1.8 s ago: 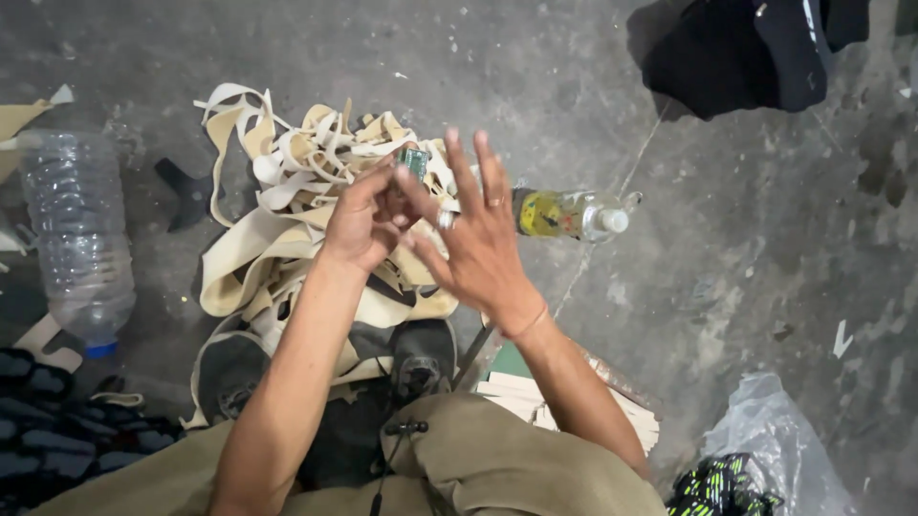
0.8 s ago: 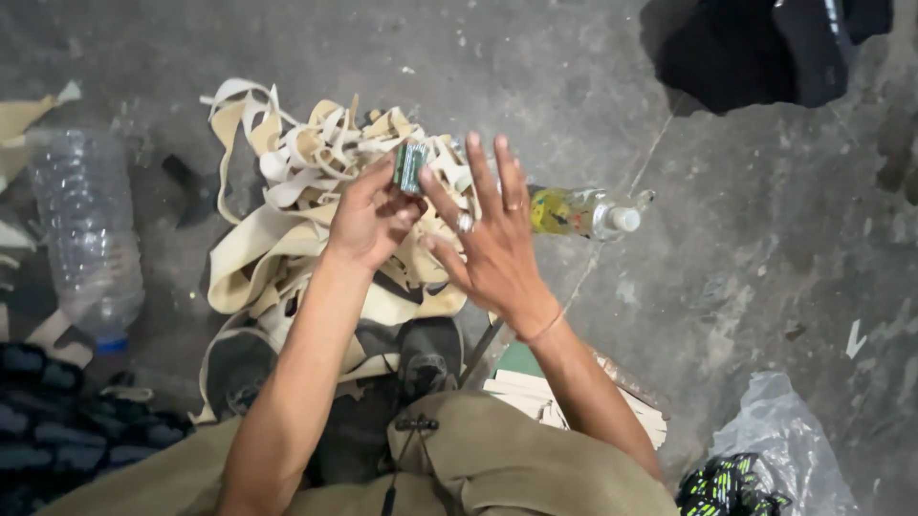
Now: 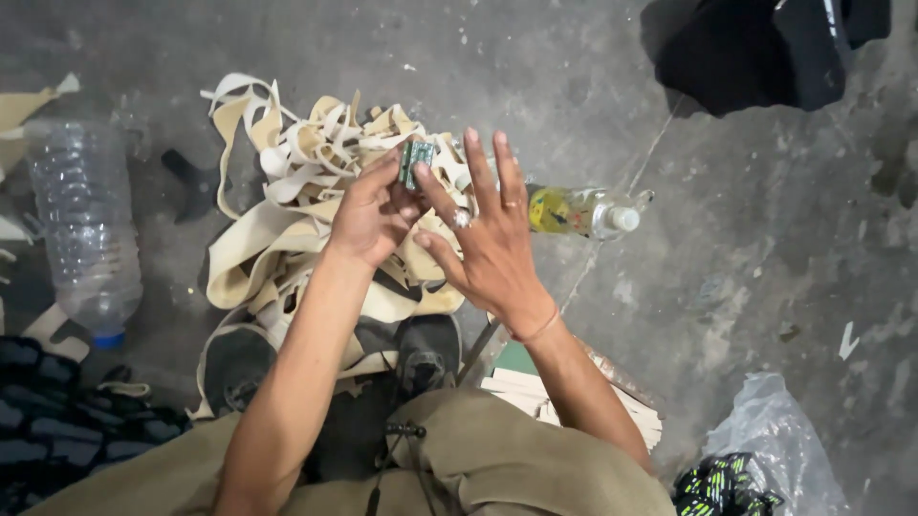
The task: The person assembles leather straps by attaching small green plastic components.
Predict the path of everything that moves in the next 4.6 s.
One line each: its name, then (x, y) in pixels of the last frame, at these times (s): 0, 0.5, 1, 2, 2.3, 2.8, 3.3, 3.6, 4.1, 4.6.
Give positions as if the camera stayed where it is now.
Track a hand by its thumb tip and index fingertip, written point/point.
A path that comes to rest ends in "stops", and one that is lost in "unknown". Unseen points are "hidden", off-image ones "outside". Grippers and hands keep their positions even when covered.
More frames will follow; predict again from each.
left hand: (394, 160)/(415, 144) (395, 161)/(414, 151) (392, 159)/(403, 169) (388, 168)/(406, 148) (392, 168)/(413, 148) (385, 161)/(406, 140) stops
right hand: (418, 232)/(418, 172) (410, 246)/(408, 187) (414, 214)/(410, 153) (421, 225)/(419, 167) (413, 213)/(411, 151) (420, 220)/(418, 162) (404, 249)/(403, 191) (417, 231)/(418, 171) (407, 242)/(408, 183) (404, 241)/(396, 188)

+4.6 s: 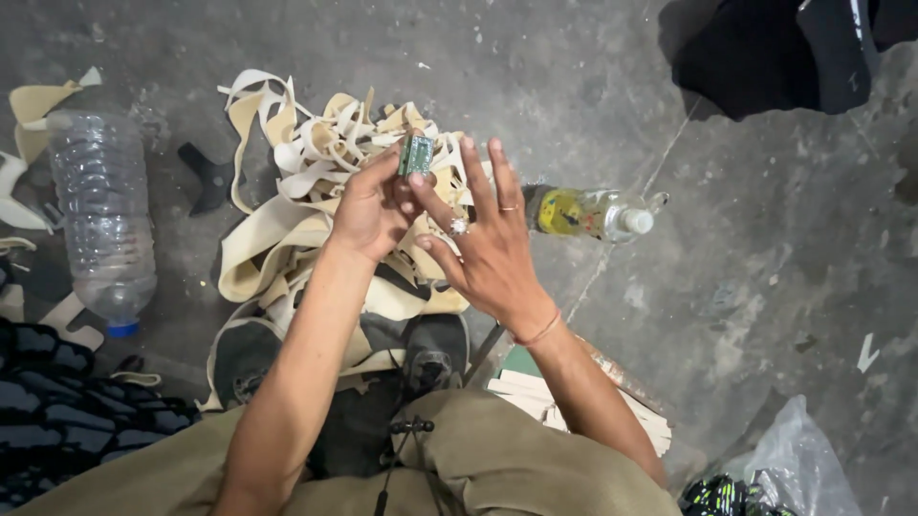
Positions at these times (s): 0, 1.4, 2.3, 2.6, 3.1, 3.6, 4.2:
right hand: (417, 235)/(410, 181) (432, 212)/(429, 159) (416, 221)/(411, 169) (421, 237)/(418, 182) (418, 220)/(412, 164) (425, 208)/(424, 146) (415, 250)/(417, 192)

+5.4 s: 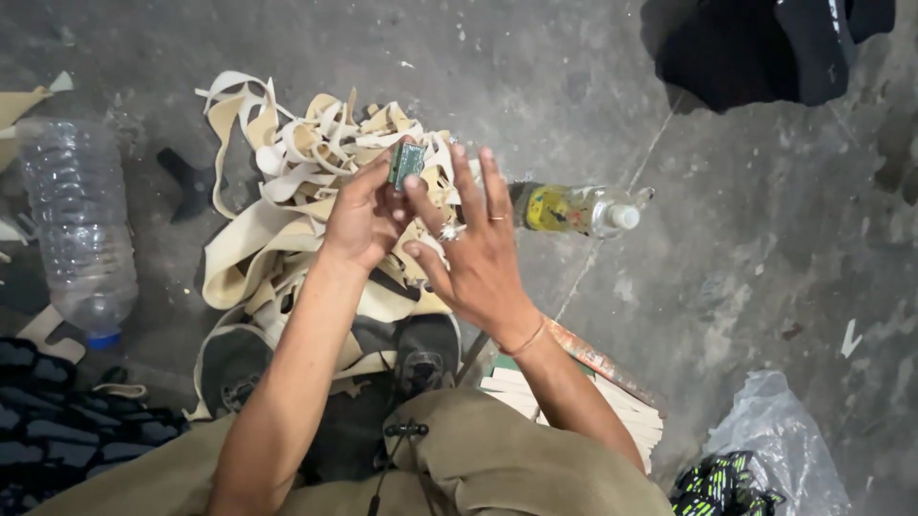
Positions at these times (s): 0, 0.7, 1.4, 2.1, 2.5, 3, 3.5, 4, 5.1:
small green rectangular component: (406, 166) (405, 163) (409, 169) (400, 160) (392, 148) (380, 143) (388, 160) hidden hidden
wide cream leather scrap strip: (252, 242) (252, 242) (252, 242) (252, 242) (252, 242) (250, 243) (437, 262) (394, 229) (399, 220)
left hand: (385, 163)/(411, 141) (385, 157)/(406, 137) (389, 159)/(410, 141) (381, 152)/(400, 128) (372, 145)/(389, 119) (361, 143)/(382, 119) (365, 154)/(388, 128) (398, 187)/(417, 161) (401, 189)/(414, 180)
right hand: (410, 240)/(407, 183) (413, 223)/(413, 163) (410, 205)/(411, 143) (472, 218)/(478, 189) (417, 262)/(421, 217) (417, 259)/(412, 253) (466, 212)/(489, 230) (416, 211)/(435, 178) (430, 209)/(441, 199)

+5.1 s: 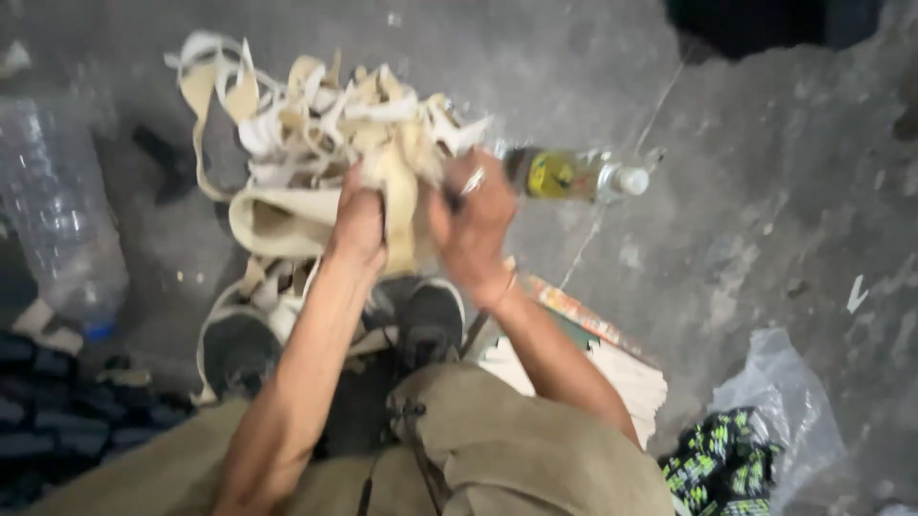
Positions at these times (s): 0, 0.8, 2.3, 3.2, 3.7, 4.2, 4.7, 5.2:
small green rectangular component: hidden hidden (395, 160) hidden hidden hidden (428, 162) (444, 165)
wide cream leather scrap strip: (397, 198) (394, 191) (436, 274) (410, 213) (412, 231) (436, 208) (468, 197) (435, 221)
left hand: (401, 166)/(415, 156) (383, 158)/(407, 150) (390, 157)/(408, 153) (400, 151)/(424, 136) (400, 151)/(422, 141) (412, 174)/(430, 159) (405, 148)/(424, 130) (420, 163)/(439, 144)
right hand: (431, 187)/(443, 176) (425, 167)/(421, 137) (434, 255)/(441, 239) (432, 171)/(441, 153) (427, 185)/(441, 183) (441, 159)/(466, 161) (510, 160)/(508, 136) (436, 204)/(437, 152)

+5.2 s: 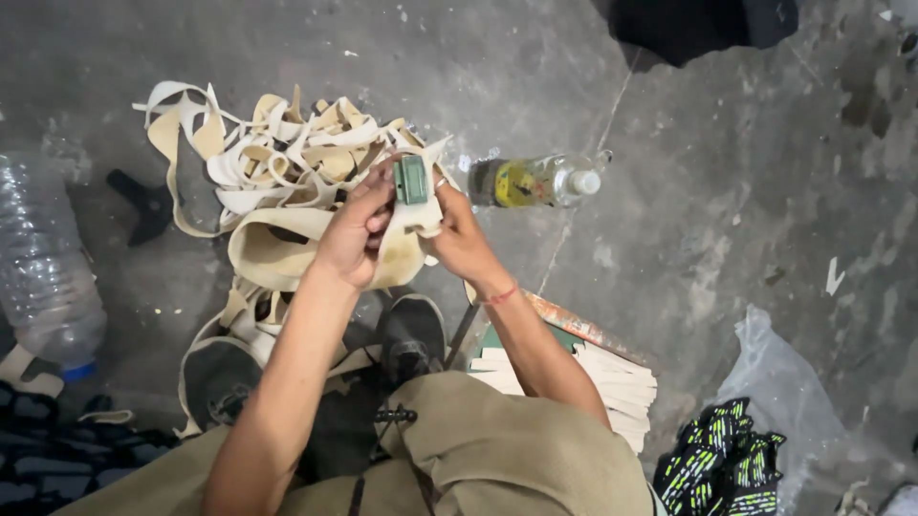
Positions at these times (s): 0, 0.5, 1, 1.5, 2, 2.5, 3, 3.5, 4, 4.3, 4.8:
small green rectangular component: (410, 181) (430, 198) (437, 207) (420, 212) (397, 203) (397, 203) (398, 206) (419, 203) (420, 184) hidden hidden
wide cream leather scrap strip: (406, 236) (415, 248) (422, 251) (475, 174) (432, 167) (468, 163) (359, 166) (312, 215) (447, 205) (380, 173) (405, 187)
left hand: (386, 182)/(402, 161) (402, 190)/(415, 167) (416, 204)/(425, 180) (402, 206)/(413, 192) (381, 201)/(386, 184) (375, 200)/(383, 183) (378, 202)/(403, 172) (399, 196)/(414, 181) (400, 182)/(408, 167) (398, 202)/(407, 180) (391, 195)/(365, 168)
right hand: (406, 220)/(401, 169) (409, 188)/(400, 164) (428, 162)/(431, 171) (531, 106)/(493, 128) (426, 174)/(425, 145) (505, 140)/(487, 119) (397, 211)/(388, 173) (433, 170)/(430, 160) (490, 149)/(478, 128) (400, 201)/(403, 155) (463, 159)/(450, 155)

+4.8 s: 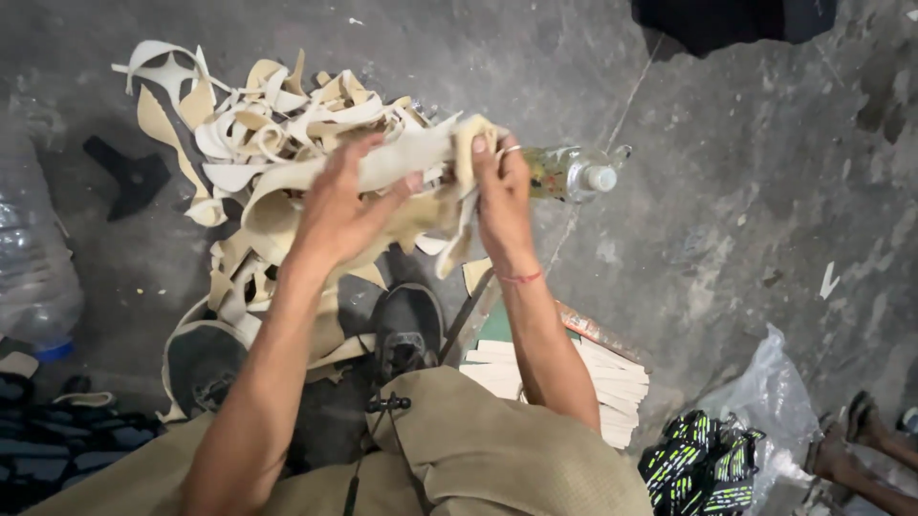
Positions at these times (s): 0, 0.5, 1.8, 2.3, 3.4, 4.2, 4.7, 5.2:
small green rectangular component: hidden hidden hidden hidden hidden (486, 146) (419, 138) hidden
wide cream leather scrap strip: (416, 165) (405, 174) (392, 164) (385, 190) (382, 154) (469, 182) (415, 193) (426, 193)
left hand: (401, 172)/(374, 140) (410, 194)/(405, 157) (396, 142)/(405, 130) (391, 149)/(393, 135) (539, 214)/(552, 197) (451, 147)/(463, 150) (389, 148)/(403, 134) (422, 161)/(417, 143)
right hand: (480, 139)/(466, 135) (437, 183)/(430, 127) (411, 179)/(438, 114) (393, 194)/(406, 127) (400, 197)/(421, 165) (496, 199)/(522, 171) (453, 189)/(448, 170) (443, 158)/(452, 132)

